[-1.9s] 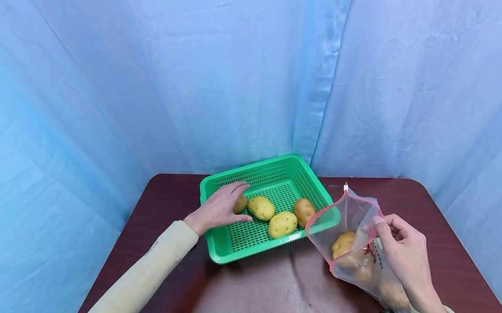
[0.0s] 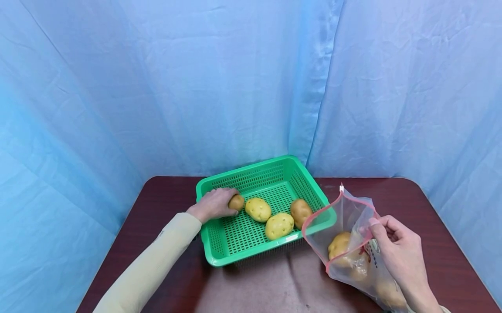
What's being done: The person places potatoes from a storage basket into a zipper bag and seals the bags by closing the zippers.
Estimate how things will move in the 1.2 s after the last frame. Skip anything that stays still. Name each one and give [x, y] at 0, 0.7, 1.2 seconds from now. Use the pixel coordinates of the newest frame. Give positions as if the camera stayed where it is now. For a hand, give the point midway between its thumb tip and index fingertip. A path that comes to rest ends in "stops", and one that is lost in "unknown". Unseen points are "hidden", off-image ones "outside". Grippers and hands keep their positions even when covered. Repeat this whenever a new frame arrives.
brown potato: [235, 203] [242, 196] [252, 197]
left hand: [244, 204] [251, 197] [261, 198]

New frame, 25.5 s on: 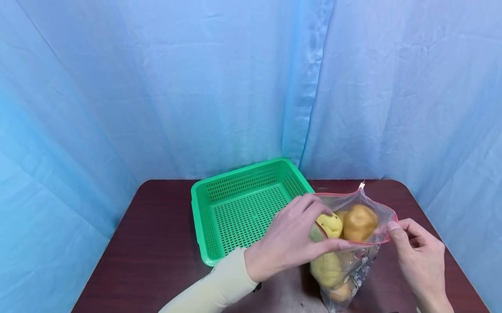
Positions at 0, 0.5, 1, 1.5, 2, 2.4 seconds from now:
clear zipper bag with red seal: [347, 248] [345, 248] [346, 245] [329, 249] [310, 255] [313, 254]
yellow potato: [327, 269] [327, 269] [326, 267] [289, 256] [276, 260] hidden
yellow potato with dark spots: [329, 225] [329, 225] [329, 227] [315, 235] [296, 236] [297, 228]
brown potato: [360, 223] [360, 223] [365, 230] [347, 244] [323, 247] [324, 244]
left hand: [343, 233] [327, 244] [324, 243] [281, 232] [263, 217] [311, 209]
right hand: [390, 226] [400, 212] [363, 189] [395, 213] [377, 217] [378, 216]

